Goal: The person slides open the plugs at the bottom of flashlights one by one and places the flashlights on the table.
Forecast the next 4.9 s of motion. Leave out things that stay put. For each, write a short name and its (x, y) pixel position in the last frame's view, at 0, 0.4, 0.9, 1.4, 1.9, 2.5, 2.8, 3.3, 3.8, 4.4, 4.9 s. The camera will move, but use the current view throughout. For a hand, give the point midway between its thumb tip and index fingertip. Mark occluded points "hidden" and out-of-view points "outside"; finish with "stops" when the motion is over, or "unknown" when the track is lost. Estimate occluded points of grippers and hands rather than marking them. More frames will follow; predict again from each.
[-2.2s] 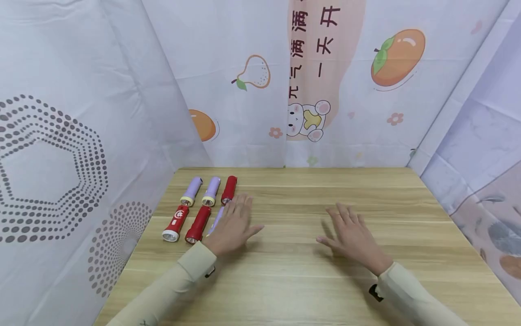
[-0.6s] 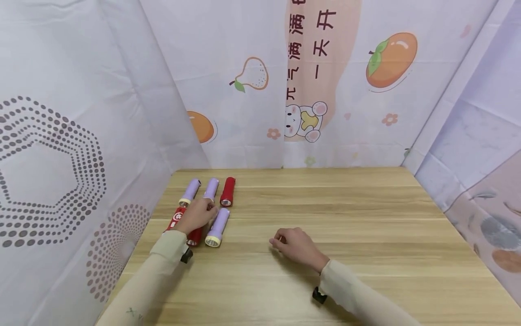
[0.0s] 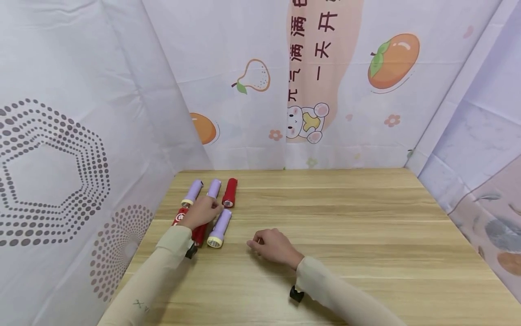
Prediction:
purple flashlight with yellow rim: (221, 228) (221, 228) (221, 228) (219, 226) (221, 226) (221, 226) (220, 226) (224, 224) (229, 222) (237, 223) (245, 224)
left hand: (217, 212) (220, 214) (219, 217) (220, 217) (221, 215) (217, 214) (218, 214) (221, 211) (228, 209) (235, 210) (243, 210)
right hand: (248, 250) (234, 249) (220, 246) (214, 247) (215, 247) (216, 245) (216, 243) (219, 240) (225, 239) (233, 240) (241, 241)

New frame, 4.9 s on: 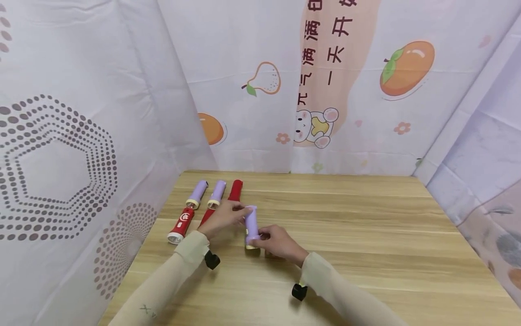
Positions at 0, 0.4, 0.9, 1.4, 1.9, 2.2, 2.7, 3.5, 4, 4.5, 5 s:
purple flashlight with yellow rim: (252, 227) (257, 228) (266, 228) (277, 230) (289, 229) (295, 231) (299, 231) (306, 232) (306, 231) (307, 234) (309, 239)
left hand: (249, 212) (254, 212) (264, 213) (274, 215) (288, 215) (293, 216) (298, 217) (304, 218) (304, 219) (307, 221) (309, 229)
right hand: (246, 244) (252, 245) (262, 244) (272, 247) (287, 244) (292, 246) (298, 245) (305, 245) (305, 246) (306, 246) (307, 253)

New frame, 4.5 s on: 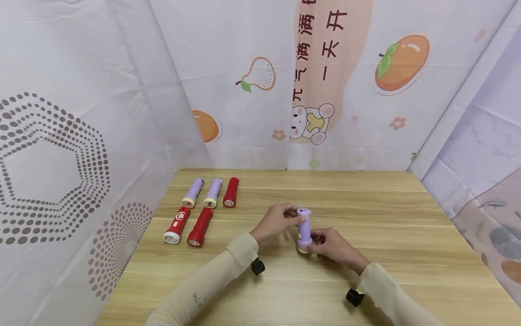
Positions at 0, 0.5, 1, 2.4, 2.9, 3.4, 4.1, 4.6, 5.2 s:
purple flashlight with yellow rim: (304, 231) (305, 236) (308, 242) stops
left hand: (303, 218) (306, 226) (310, 238) (307, 231) stops
right hand: (303, 243) (304, 249) stops

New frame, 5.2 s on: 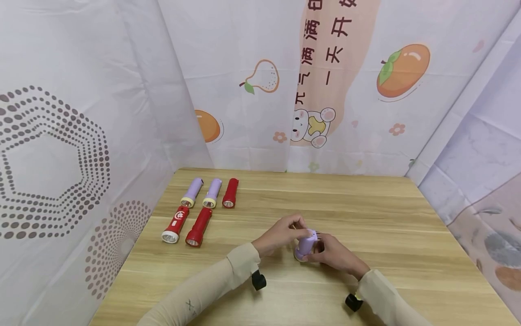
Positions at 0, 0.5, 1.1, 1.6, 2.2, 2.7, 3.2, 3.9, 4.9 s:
purple flashlight with yellow rim: (305, 245) (305, 246) (305, 246) (305, 245) (305, 245) (305, 241) (305, 236) (311, 233) (331, 229)
left hand: (308, 236) (308, 237) (308, 239) (309, 241) (308, 239) (307, 231) (303, 220) (309, 216) (329, 212)
right hand: (303, 255) (302, 256) (302, 256) (303, 255) (303, 257) (304, 257) (306, 253) (311, 251) (332, 246)

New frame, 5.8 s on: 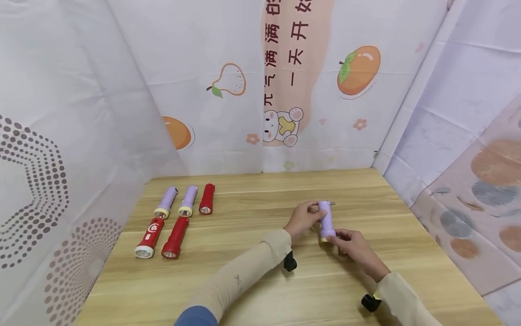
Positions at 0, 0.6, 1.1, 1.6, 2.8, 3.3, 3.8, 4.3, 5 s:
left hand: (324, 209) (332, 210) (334, 208) (334, 210) (332, 214) (329, 214) (323, 218) (314, 220) (302, 222)
right hand: (329, 237) (335, 237) (339, 235) (341, 232) (343, 228) (344, 227) (348, 226) (354, 221) (329, 224)

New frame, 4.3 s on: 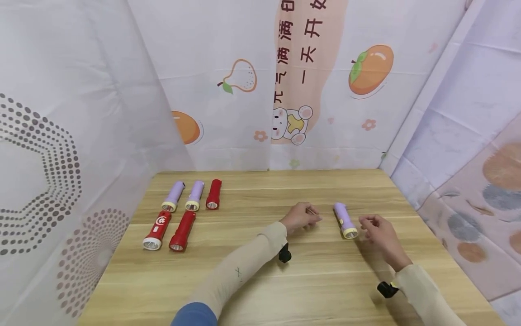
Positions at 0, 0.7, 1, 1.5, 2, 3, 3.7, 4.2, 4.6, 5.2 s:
left hand: (321, 218) (309, 220) (305, 225) (304, 228) (295, 222) (253, 197) (229, 188) (214, 186) (206, 183) (202, 183)
right hand: (361, 220) (337, 223) (323, 230) (312, 237) (303, 237) (268, 238) (254, 238) (246, 236) (240, 232) (226, 222)

